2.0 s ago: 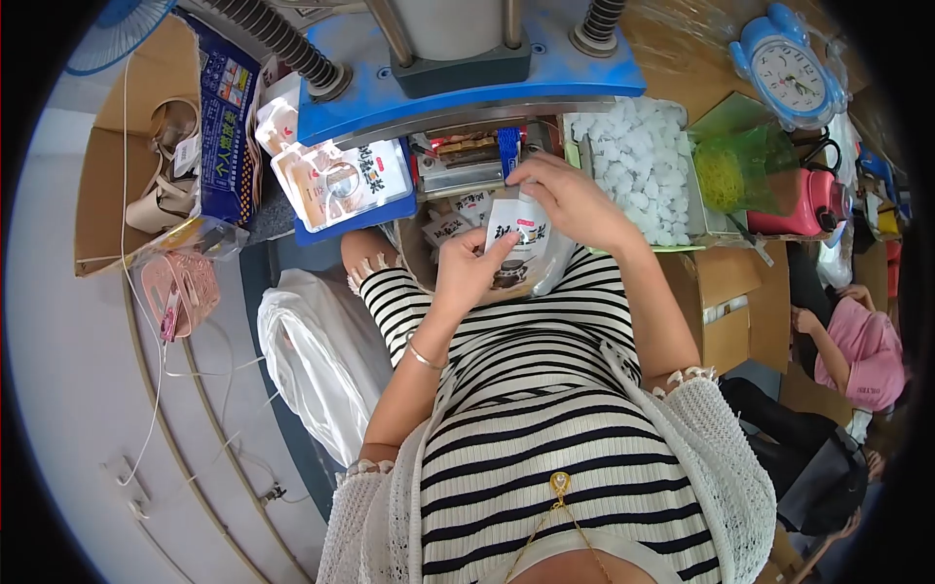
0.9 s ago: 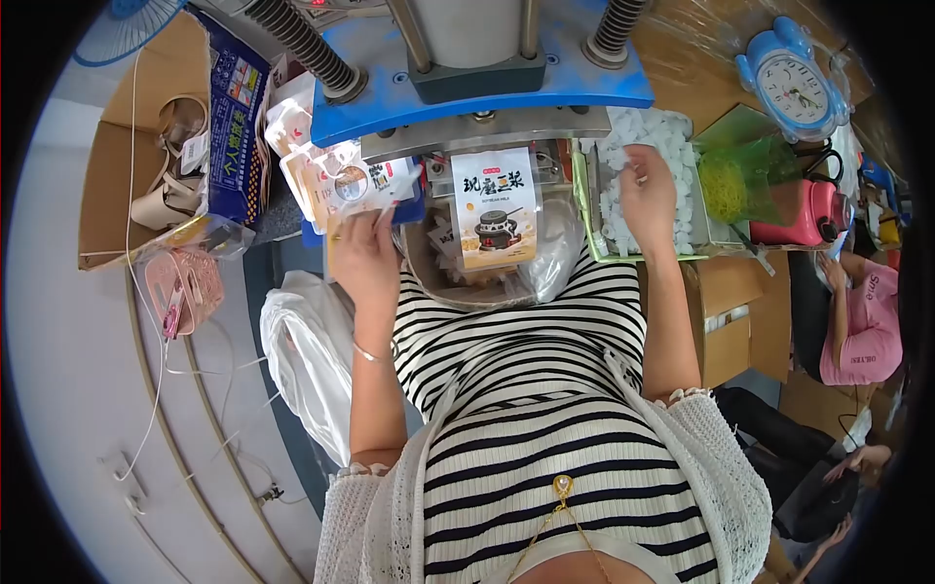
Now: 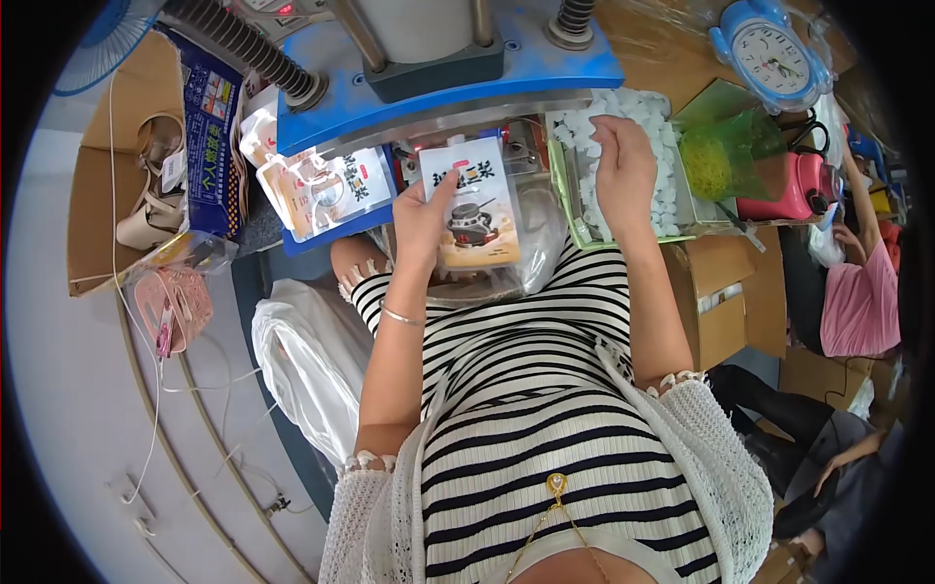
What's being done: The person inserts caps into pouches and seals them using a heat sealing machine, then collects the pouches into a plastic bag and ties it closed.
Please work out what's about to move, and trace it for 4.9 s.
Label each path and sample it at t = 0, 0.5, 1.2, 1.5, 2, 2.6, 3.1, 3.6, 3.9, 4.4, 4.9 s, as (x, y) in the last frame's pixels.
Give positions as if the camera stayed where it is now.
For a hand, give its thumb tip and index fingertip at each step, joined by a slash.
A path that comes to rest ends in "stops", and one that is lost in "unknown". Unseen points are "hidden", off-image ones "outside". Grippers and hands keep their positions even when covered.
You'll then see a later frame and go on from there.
printed white pouch: (336, 191) (363, 216) (496, 256) (494, 249) (476, 205) (461, 206) hidden hidden hidden hidden hidden
printed white pouch: hidden hidden (322, 182) (322, 182) (322, 182) (368, 194) (356, 184) (349, 185) (349, 183) (375, 191) (512, 263)
white plastic spout cap: hidden (583, 126) (496, 195) (509, 199) hidden hidden hidden hidden hidden hidden hidden
white plastic spout cap: hidden hidden hidden hidden hidden hidden hidden hidden hidden (607, 151) (540, 186)
left hand: (454, 179)/(461, 186) (398, 224)/(381, 216) (488, 231)/(487, 236) (493, 236)/(492, 244) (452, 172)/(458, 186) (402, 224)/(390, 208) (386, 221)/(384, 205) (386, 222)/(385, 198) (380, 219)/(384, 197) (363, 218)/(357, 215) (498, 233)/(501, 231)
right hand: (594, 134)/(590, 122) (583, 143)/(579, 128) (503, 184)/(490, 182) (514, 186)/(501, 183) (577, 154)/(571, 141) (578, 180)/(584, 168) (589, 195)/(596, 181) (601, 195)/(606, 186) (613, 196)/(618, 185) (609, 190)/(614, 172) (535, 204)/(539, 186)

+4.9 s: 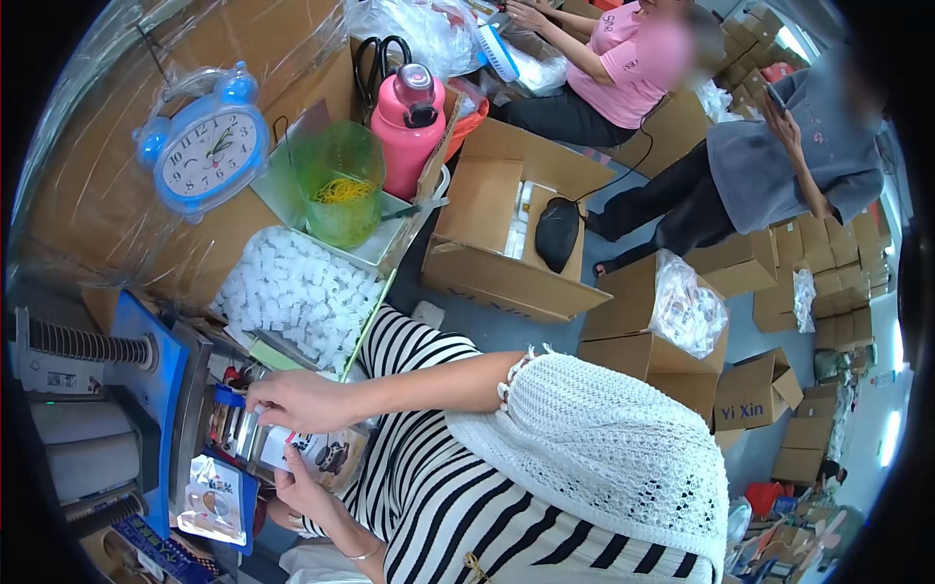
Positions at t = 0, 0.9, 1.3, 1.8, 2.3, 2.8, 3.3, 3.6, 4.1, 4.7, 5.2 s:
printed white pouch: (313, 453) (291, 446) (261, 438) (269, 436) (269, 436) hidden hidden hidden hidden hidden hidden
printed white pouch: (213, 498) (213, 498) (213, 498) (243, 499) (265, 479) (302, 447) (266, 439) (266, 439) (266, 439) hidden hidden
printed white pouch: hidden hidden hidden hidden (186, 534) (186, 534) (186, 534) (216, 519) (216, 528) (275, 471) (255, 448)
white plastic spout cap: hidden hidden hidden hidden (248, 406) (251, 409) (256, 422) (258, 430) (263, 442) hidden hidden
white plastic spout cap: hidden hidden hidden hidden hidden hidden hidden hidden (263, 336) (248, 426) hidden
left hand: (286, 448)/(290, 439) (269, 443)/(278, 438) (234, 435)/(244, 429) (262, 492)/(247, 488) (259, 493)/(253, 491) (277, 443)/(285, 439) (241, 460)/(239, 467) (259, 486)/(240, 486) (246, 499)/(241, 501) (278, 450)/(284, 450) (239, 438)/(254, 441)
right hand: (265, 427)/(258, 412) (274, 340)/(251, 329) (286, 335)/(263, 325) (265, 332)/(253, 327) (244, 412)/(227, 410) (252, 408)/(237, 402) (249, 323)/(245, 319) (251, 331)/(245, 322) (257, 343)/(251, 327) (243, 425)/(236, 422) (244, 329)/(236, 325)

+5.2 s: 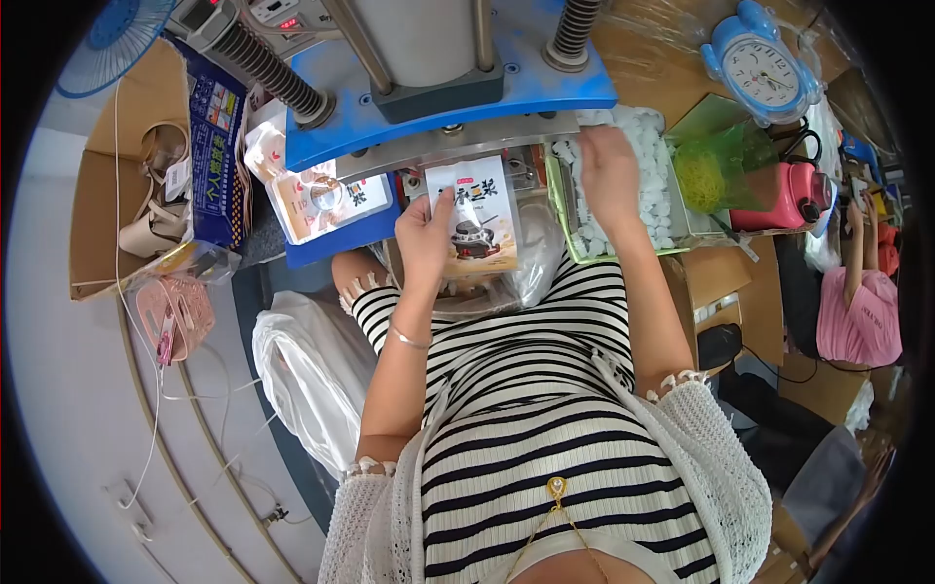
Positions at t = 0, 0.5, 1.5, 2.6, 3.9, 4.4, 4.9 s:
printed white pouch: (335, 200) (354, 229) (469, 218) hidden hidden hidden hidden
printed white pouch: hidden hidden (335, 207) (491, 260) (455, 205) hidden hidden
printed white pouch: hidden hidden hidden (327, 201) (456, 246) (494, 257) (479, 218)
white plastic spout cap: hidden hidden hidden (493, 199) (455, 162) hidden hidden
white plastic spout cap: hidden hidden hidden hidden (543, 194) (496, 188) hidden
left hand: (452, 192)/(452, 208) (386, 247)/(368, 237) (446, 194)/(451, 205) (478, 243)/(477, 244) (446, 249)/(435, 246) (488, 237)/(490, 239) (459, 192)/(463, 198)
right hand: (585, 143)/(581, 134) (575, 168)/(571, 163) (573, 137)/(569, 121) (492, 196)/(481, 188) (552, 185)/(547, 180) (511, 185)/(506, 174) (525, 226)/(521, 220)

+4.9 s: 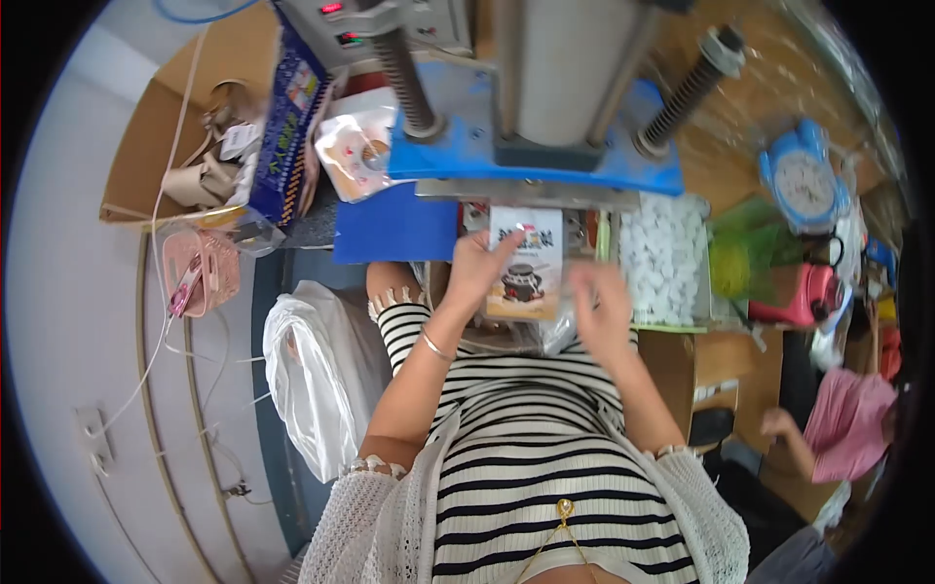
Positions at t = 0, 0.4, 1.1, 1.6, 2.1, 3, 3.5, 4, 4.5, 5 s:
clear plastic bag: (544, 330) (506, 326) (525, 306) (532, 325) (551, 332) (538, 317) (529, 319) stops
left hand: (519, 235)/(520, 242) (428, 290)/(416, 278) (416, 266)/(413, 265) (448, 308)/(444, 302) (503, 345)/(502, 341) (479, 311)/(481, 303) (475, 311)/(474, 300) (492, 309)/(493, 294) (493, 307)/(495, 293) (489, 297)/(488, 284)
right hand: (575, 282)/(572, 276) (592, 308)/(601, 298) (590, 267)/(586, 267) (547, 337)/(553, 332) (498, 335)/(484, 310) (493, 325)/(492, 323) (504, 318)/(506, 315) (515, 298)/(504, 300) (519, 295)/(509, 299) (507, 308)/(501, 310)

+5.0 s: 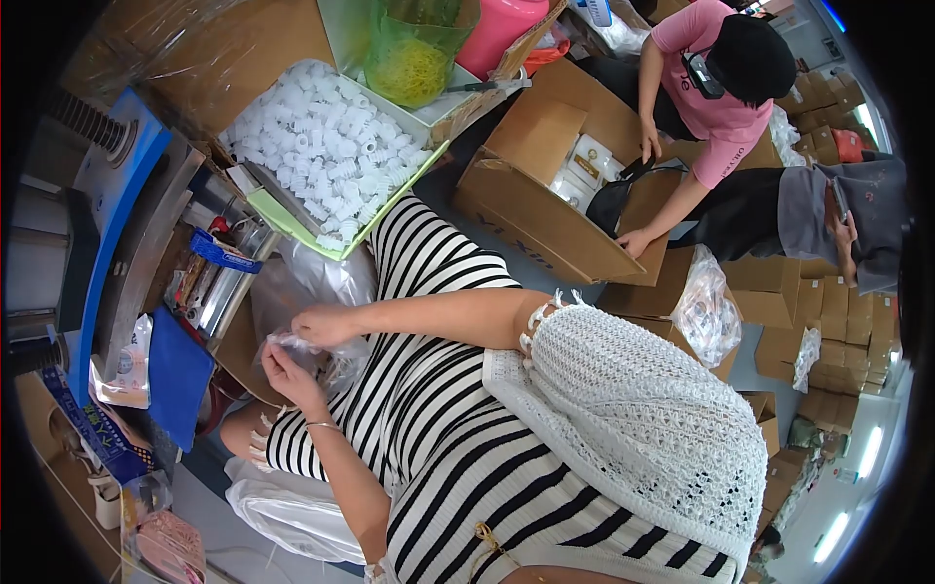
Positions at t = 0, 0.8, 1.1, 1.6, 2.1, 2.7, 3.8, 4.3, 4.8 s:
left hand: (281, 344)/(274, 333) (309, 338)/(313, 339) (299, 335)/(300, 331) (283, 338)/(294, 329) (255, 351)/(258, 345) (264, 354)/(269, 349) (265, 350)/(267, 347) (262, 353)/(264, 339) (296, 339)/(295, 328)
right hand: (299, 335)/(302, 338) (287, 323)/(288, 327) (283, 325)/(286, 335) (310, 343)/(304, 334) (328, 347)/(325, 342) (270, 337)/(268, 339) (299, 351)/(302, 349) (286, 340)/(294, 342) (286, 333)/(292, 333)

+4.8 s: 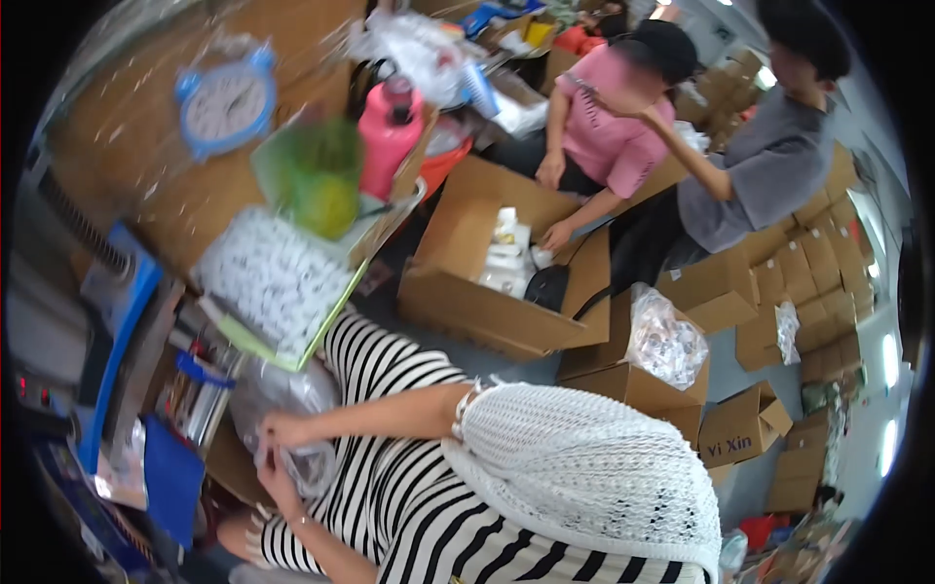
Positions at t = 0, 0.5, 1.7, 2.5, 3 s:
left hand: (275, 445)/(272, 436) (277, 443)/(274, 436) (282, 447)/(283, 442) (255, 447)/(251, 446) (255, 448)/(251, 449)
right hand: (265, 441)/(270, 441) (266, 448)/(276, 447) (282, 437)/(270, 425) (282, 456)/(282, 449) (303, 467)/(302, 461)

